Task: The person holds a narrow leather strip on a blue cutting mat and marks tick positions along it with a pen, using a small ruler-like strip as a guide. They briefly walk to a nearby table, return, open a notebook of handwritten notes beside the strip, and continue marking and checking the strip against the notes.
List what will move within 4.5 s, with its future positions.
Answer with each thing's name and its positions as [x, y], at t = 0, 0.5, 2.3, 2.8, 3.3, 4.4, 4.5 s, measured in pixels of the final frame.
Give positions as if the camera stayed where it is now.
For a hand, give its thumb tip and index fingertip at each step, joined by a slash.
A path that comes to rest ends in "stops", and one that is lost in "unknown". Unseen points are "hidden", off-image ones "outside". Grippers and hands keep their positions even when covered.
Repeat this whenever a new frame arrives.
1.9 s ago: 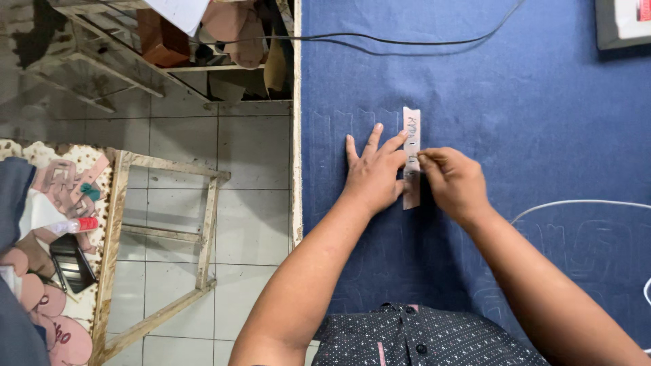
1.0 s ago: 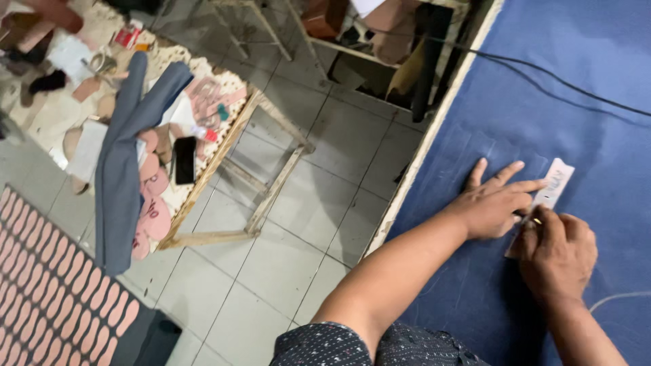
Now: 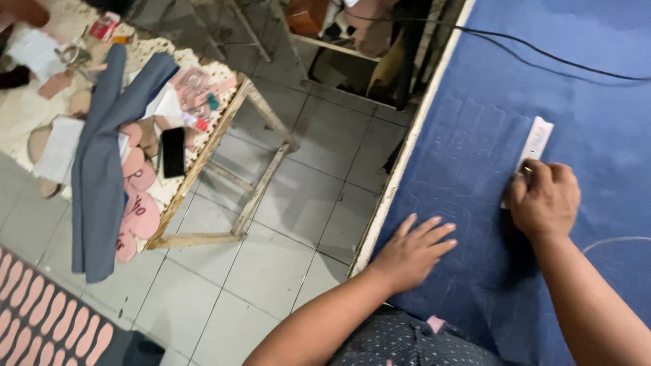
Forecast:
open notebook with handwritten notes: [61, 149] [61, 149] [55, 146] [28, 136] [5, 110] [496, 177] [477, 163]
narrow pink template strip: [528, 158] [532, 159] hidden hidden [500, 156] [600, 181] [604, 178]
small marking pen: [526, 170] [527, 171] hidden hidden hidden hidden [587, 212]
left hand: [435, 258]/[453, 242] [352, 276]/[360, 265] [40, 158]/[52, 168] outside outside [512, 138]/[499, 129] [495, 127]/[482, 117]

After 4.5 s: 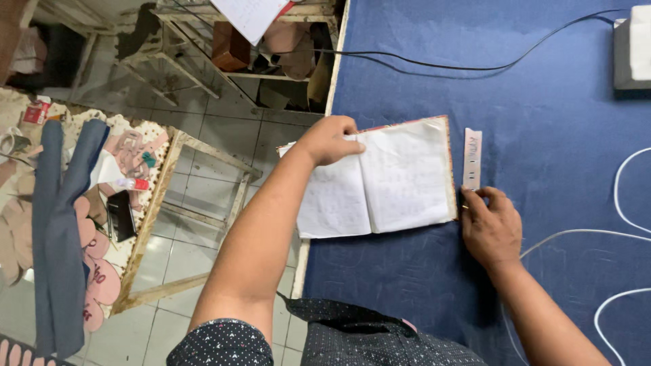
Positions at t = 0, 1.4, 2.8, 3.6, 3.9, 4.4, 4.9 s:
open notebook with handwritten notes: [366, 180] [369, 208] [375, 143] [377, 136] stops
left hand: [363, 149]/[354, 141] [370, 176]/[354, 156] [364, 181]/[376, 184] [413, 185]/[394, 163] [412, 184]/[393, 164] [410, 180]/[394, 165] [521, 354]/[534, 355]
right hand: [465, 209]/[465, 190] [467, 204]/[465, 184] [469, 199]/[469, 184] stops

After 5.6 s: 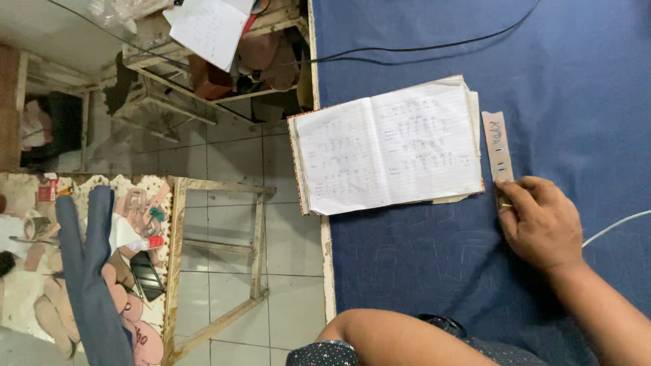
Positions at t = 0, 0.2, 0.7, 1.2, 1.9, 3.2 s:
left hand: outside outside outside [461, 203]/[449, 176] [450, 197]/[433, 167] [448, 196]/[424, 165]

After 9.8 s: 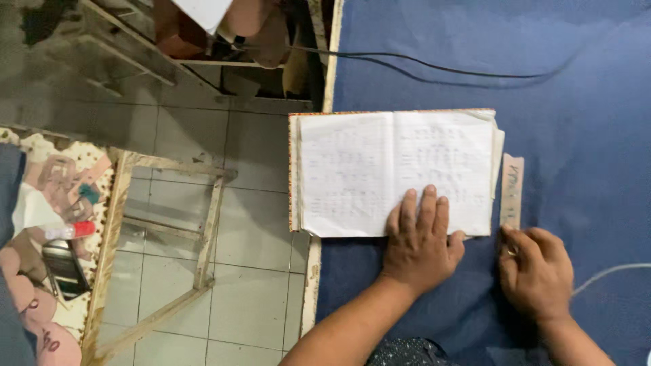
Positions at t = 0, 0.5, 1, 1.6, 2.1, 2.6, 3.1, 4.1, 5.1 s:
open notebook with handwritten notes: [394, 174] [393, 179] [405, 186] [407, 187] [406, 185] [407, 184] [407, 183] [405, 182] [414, 189]
narrow pink template strip: [511, 209] [514, 213] [524, 220] [525, 221] [523, 219] [524, 219] [522, 218] [521, 217] [530, 223]
small marking pen: [512, 254] [512, 258] [522, 262] [522, 262] [520, 262] [521, 262] [520, 260] [518, 259] [526, 264]
left hand: [458, 234]/[440, 198] [460, 240]/[445, 206] [470, 244]/[460, 210] [470, 244]/[468, 209] [470, 244]/[466, 211] [470, 244]/[466, 210] [469, 243]/[458, 207] [469, 243]/[453, 205] [443, 275]/[452, 247]
right hand: [506, 249]/[509, 230] [509, 256]/[512, 236] [518, 255]/[521, 241] [518, 256]/[522, 241] [518, 256]/[521, 241] [517, 255]/[522, 241] [518, 254]/[520, 239] [517, 254]/[519, 239] [522, 257]/[526, 242]

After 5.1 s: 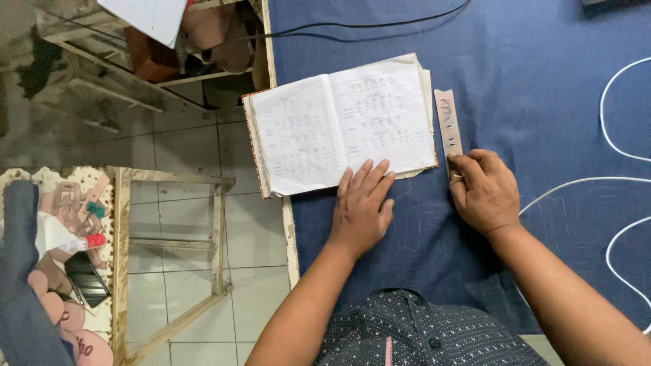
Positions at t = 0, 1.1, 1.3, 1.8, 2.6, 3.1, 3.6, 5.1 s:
open notebook with handwritten notes: [338, 127] [333, 93] [332, 89] [331, 89] [323, 51] stops
left hand: [388, 203]/[390, 176] [347, 151]/[344, 132] [347, 149]/[342, 126] [348, 146]/[344, 123] [337, 112]/[333, 87] [334, 170]/[315, 144] [340, 171]/[316, 144] [340, 171]/[316, 144]

